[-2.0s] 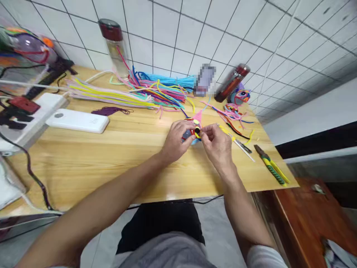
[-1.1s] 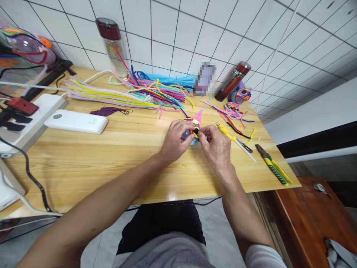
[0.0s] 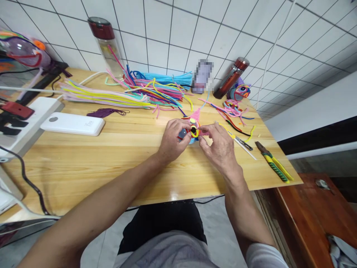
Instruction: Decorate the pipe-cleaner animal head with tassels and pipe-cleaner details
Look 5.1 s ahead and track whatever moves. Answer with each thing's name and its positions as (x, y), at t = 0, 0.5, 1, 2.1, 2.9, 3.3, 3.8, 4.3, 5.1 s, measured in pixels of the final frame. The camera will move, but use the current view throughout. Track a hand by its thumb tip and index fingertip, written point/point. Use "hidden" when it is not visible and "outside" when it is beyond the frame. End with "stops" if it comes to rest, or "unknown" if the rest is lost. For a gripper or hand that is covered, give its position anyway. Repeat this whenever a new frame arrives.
right hand: (202, 136)/(197, 130) (198, 136)/(194, 131) (196, 137)/(192, 130) (194, 134)/(193, 128) (200, 134)/(196, 128) stops

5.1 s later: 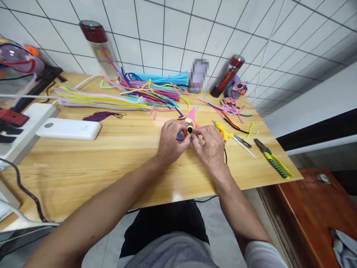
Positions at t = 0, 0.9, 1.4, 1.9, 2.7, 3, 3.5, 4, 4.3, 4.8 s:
left hand: (187, 134)/(188, 130) (188, 134)/(192, 124) (185, 134)/(189, 126) (186, 135)/(190, 127) (187, 135)/(191, 128) (188, 136)/(192, 129) (188, 136)/(193, 129) (185, 134)/(188, 123) stops

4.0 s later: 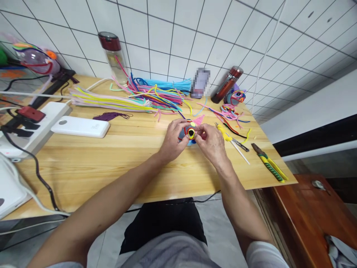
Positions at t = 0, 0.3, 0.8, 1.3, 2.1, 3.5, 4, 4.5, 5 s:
short orange pipe-cleaner piece: hidden hidden hidden hidden hidden hidden hidden (238, 121) (221, 137)
left hand: (188, 135)/(191, 125) (187, 135)/(191, 126) (188, 135)/(190, 127) (173, 122)/(169, 130) (167, 130)/(166, 129) (169, 128)/(171, 128) (173, 126)/(175, 127) (173, 126)/(177, 128) (180, 127)/(182, 127)
right hand: (196, 134)/(194, 132) (196, 133)/(193, 129) (196, 133)/(194, 131) (245, 144)/(245, 143) (233, 163)/(229, 165) (248, 129)/(244, 128) (239, 126)/(237, 125) (240, 119)/(237, 120) (222, 135)/(220, 136)

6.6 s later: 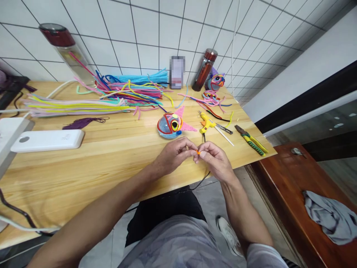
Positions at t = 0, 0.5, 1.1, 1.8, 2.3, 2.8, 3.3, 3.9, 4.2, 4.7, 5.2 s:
short orange pipe-cleaner piece: (199, 153) (197, 150) (202, 154) (198, 157) (196, 154) (200, 153) (196, 159) (199, 162) (199, 160) (200, 158) (198, 157)
left hand: (195, 151)/(195, 153) (196, 152)/(193, 152) (206, 150)/(198, 155) (200, 154)/(193, 159) (197, 151)/(193, 154) (198, 151)/(194, 157) (196, 156)/(194, 159) (198, 160)/(195, 165) (199, 159)/(195, 165) (201, 160)/(196, 163) (198, 157)/(196, 160)
right hand: (200, 152)/(199, 154) (197, 150)/(199, 154) (249, 167)/(236, 144) unknown

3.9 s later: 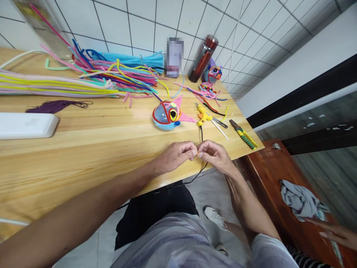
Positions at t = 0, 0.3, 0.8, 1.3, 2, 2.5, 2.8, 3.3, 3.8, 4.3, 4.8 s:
short orange pipe-cleaner piece: (197, 154) (198, 152) (199, 150) (197, 149) (193, 142) (191, 140) (189, 142) (186, 142) (191, 140) (190, 140) (193, 144)
left hand: (198, 153)/(193, 158) (199, 152)/(193, 158) (200, 152)/(195, 156) (197, 149)/(194, 152) (194, 140)/(190, 144) (193, 141)/(191, 145) (190, 144)/(186, 147) (188, 139)/(184, 144) (191, 141)/(189, 144) (191, 140)/(187, 143) (196, 142)/(190, 146)
right hand: (197, 155)/(200, 154) (198, 154)/(198, 150) (198, 152)/(198, 150) (197, 149)/(197, 149) (193, 140)/(194, 139) (193, 139)/(193, 142) (193, 143)/(193, 146) (189, 141)/(188, 144) (192, 136)/(192, 141) (190, 140)/(192, 136) (191, 144)/(193, 142)

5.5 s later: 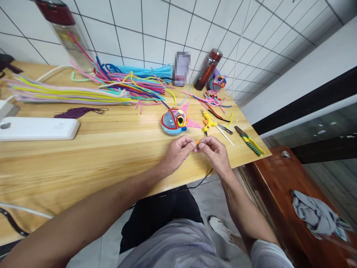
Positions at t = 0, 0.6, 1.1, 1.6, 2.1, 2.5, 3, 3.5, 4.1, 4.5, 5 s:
short orange pipe-cleaner piece: (197, 142) (187, 128) (182, 125) (182, 125) hidden hidden hidden hidden hidden hidden hidden
left hand: (199, 143)/(195, 146) (176, 126)/(177, 122) (180, 127)/(178, 113) (180, 126)/(179, 114) (178, 126)/(178, 116) (178, 126)/(178, 116) (177, 127)/(177, 116) (178, 128)/(177, 116) (179, 127)/(176, 114) (181, 122)/(178, 113) (178, 128)/(182, 124)
right hand: (197, 144)/(199, 145) (188, 126)/(190, 130) (184, 122)/(183, 124) (183, 123)/(183, 124) (185, 123)/(184, 122) (183, 129)/(179, 128) (185, 130)/(181, 127) (189, 129)/(185, 126) (248, 143)/(246, 141) (222, 132)/(220, 133) (204, 121)/(211, 129)

